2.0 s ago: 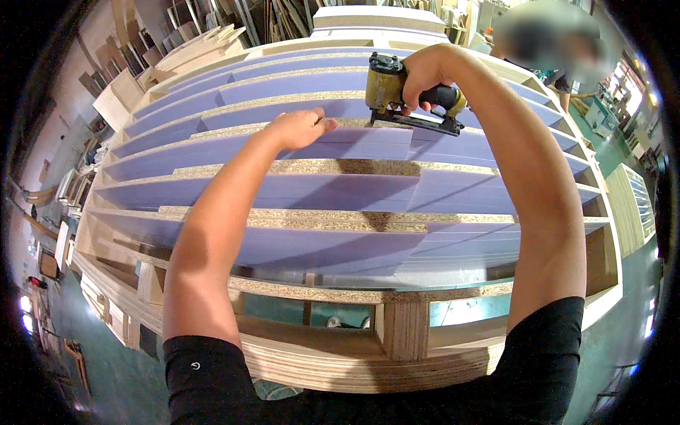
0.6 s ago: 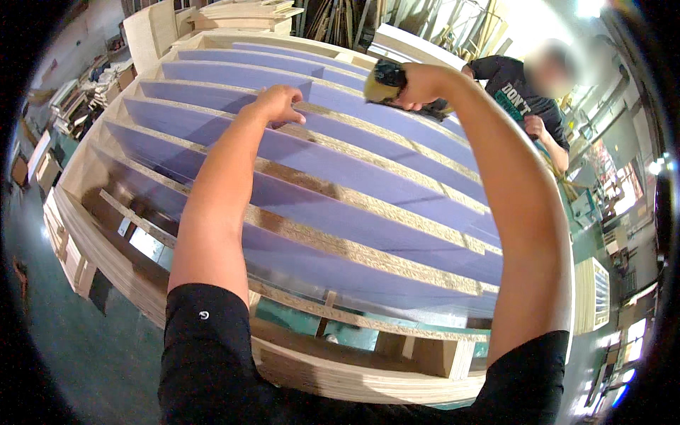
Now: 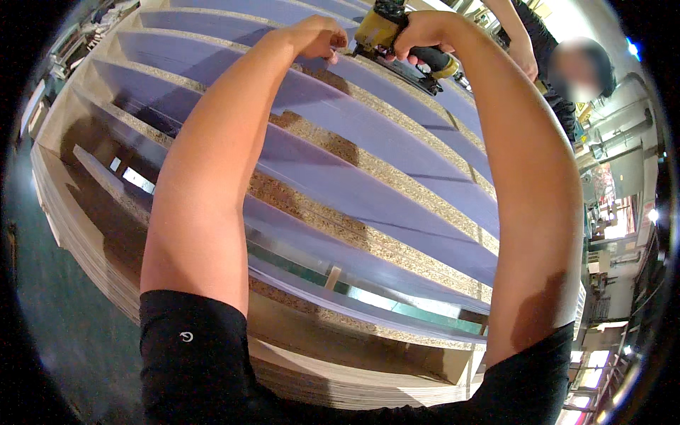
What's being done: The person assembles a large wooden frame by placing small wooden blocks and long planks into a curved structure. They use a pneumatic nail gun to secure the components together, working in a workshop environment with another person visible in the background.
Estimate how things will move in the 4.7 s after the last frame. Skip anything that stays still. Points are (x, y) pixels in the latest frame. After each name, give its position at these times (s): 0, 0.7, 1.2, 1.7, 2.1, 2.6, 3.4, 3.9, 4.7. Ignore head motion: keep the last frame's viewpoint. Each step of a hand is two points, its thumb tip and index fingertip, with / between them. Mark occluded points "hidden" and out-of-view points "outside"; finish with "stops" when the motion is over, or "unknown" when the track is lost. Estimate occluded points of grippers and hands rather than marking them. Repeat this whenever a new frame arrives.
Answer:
yellow and black pneumatic nail gun: (393, 42) (397, 44) (477, 105) (559, 214) (544, 178) (533, 166) (539, 159) (461, 83) (527, 400)
left hand: (331, 61)/(342, 46) (330, 62)/(340, 45) (327, 61)/(334, 44) (353, 72)/(362, 61) (432, 126)/(438, 108) (430, 126)/(438, 105) (428, 125)/(433, 108) (322, 60)/(321, 46) (325, 53)/(332, 44)
right hand: (398, 57)/(392, 56) (401, 64)/(404, 61) (479, 126)/(487, 126) (555, 229)/(554, 221) (539, 199)/(532, 186) (530, 185)/(524, 174) (539, 174)/(536, 167) (469, 106)/(462, 96) (481, 381)/(490, 371)

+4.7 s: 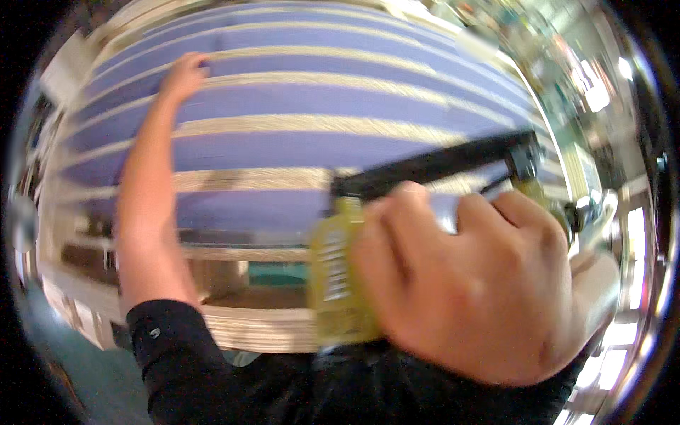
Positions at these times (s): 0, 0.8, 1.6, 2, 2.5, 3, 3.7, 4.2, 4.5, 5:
yellow and black pneumatic nail gun: (388, 239) outside outside outside hidden hidden hidden hidden hidden hidden
large slatted wooden frame: (308, 90) (308, 90) (308, 90) (308, 90) (308, 90) (308, 90) (308, 90) (308, 90) (308, 90) (58, 99)
left hand: (196, 66)/(200, 56) (221, 42)/(227, 30) (217, 350)/(215, 345) (215, 358)/(214, 357) (120, 319)/(123, 320) (111, 293)/(112, 293) (87, 214)/(89, 213) (72, 117)/(73, 95) (86, 88)/(91, 68) (86, 92)/(92, 70)
right hand: (420, 259)/(413, 239) (369, 417)/(379, 401) outside (339, 419)/(349, 421) (97, 316)/(87, 308) (52, 281)/(56, 280) (39, 256)/(36, 247) (41, 235)/(35, 225) (44, 230)/(39, 238) (48, 239)/(41, 251)

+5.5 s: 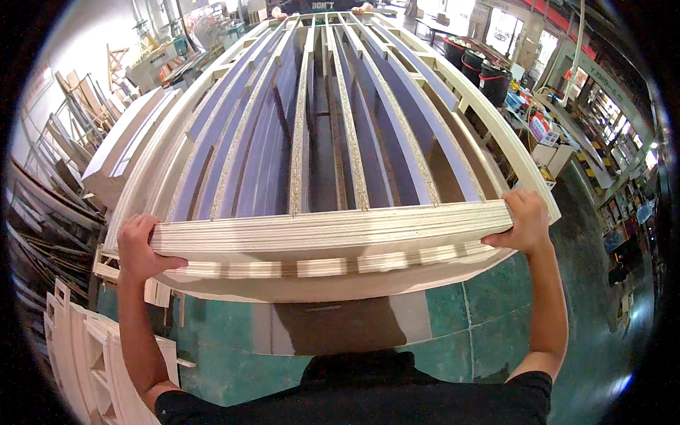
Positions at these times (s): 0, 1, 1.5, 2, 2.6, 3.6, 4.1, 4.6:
large slatted wooden frame: (327, 87) (406, 84) (433, 54) (427, 29) (399, 13) (363, 1) (347, 3) (328, 6)
left hand: (184, 261)/(158, 229) (223, 224)/(188, 192) (301, 152)/(266, 128) (328, 90)/(313, 69) (335, 51)/(321, 38) (334, 27)/(327, 21) (326, 28)/(320, 25) (316, 27)/(310, 24)
right hand: (484, 241)/(506, 201) (505, 213)/(528, 188) (504, 150)/(518, 132) (486, 97)/(498, 84) (451, 60)/(460, 50) (408, 28)/(414, 23) (388, 27)/(393, 23) (369, 24)/(373, 20)

